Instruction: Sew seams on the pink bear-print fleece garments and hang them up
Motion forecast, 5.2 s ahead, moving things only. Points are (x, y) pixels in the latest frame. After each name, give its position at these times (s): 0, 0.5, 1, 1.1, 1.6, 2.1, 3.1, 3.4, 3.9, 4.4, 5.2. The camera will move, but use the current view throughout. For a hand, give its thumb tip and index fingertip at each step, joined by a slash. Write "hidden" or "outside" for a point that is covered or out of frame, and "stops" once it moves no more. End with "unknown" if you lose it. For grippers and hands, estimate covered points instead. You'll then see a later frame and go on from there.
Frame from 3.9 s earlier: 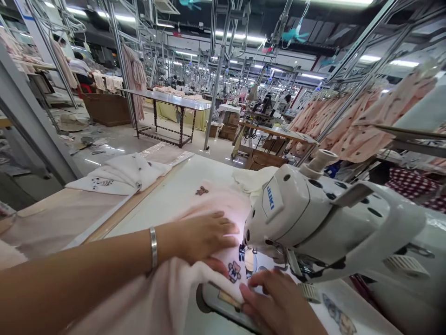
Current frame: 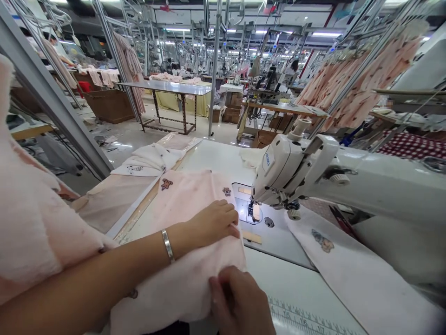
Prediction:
pink bear-print fleece garment: (181, 256) (184, 262) (186, 260) (186, 257) (189, 258) (187, 236) (199, 219) (198, 223) (201, 230) (201, 206) (164, 214)
left hand: (241, 235)/(235, 228) (243, 245)/(235, 239) (241, 246)/(236, 241) (240, 238)/(236, 239) (237, 228)/(232, 231) (246, 253)/(250, 235) (252, 234)/(254, 219) (250, 231)/(252, 226) (249, 206)/(243, 208) unknown

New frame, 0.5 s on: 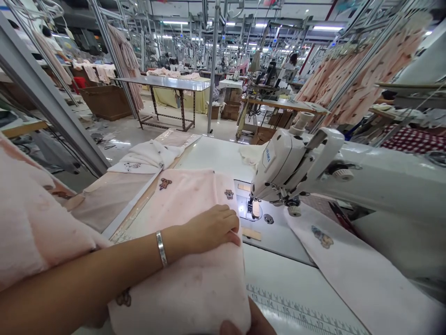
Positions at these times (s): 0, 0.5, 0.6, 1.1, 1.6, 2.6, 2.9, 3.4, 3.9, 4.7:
pink bear-print fleece garment: (183, 259) (184, 257) (185, 254) (187, 255) (185, 233) (197, 216) (197, 220) (199, 227) (199, 203) (161, 212)
left hand: (242, 241)/(234, 235) (240, 242)/(235, 237) (239, 234)/(235, 235) (236, 224)/(231, 227) (245, 249)/(249, 231) (251, 230)/(253, 215) (249, 227)/(251, 222) (248, 203)/(242, 204) unknown

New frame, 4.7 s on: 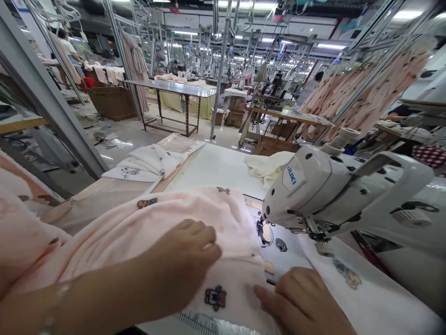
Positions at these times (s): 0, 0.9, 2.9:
pink bear-print fleece garment: (157, 233) (173, 235) (184, 220)
left hand: (199, 261)/(208, 260) (246, 254)/(245, 259) (230, 259)/(239, 237)
right hand: (272, 300)/(259, 283) (274, 253)/(272, 260) unknown

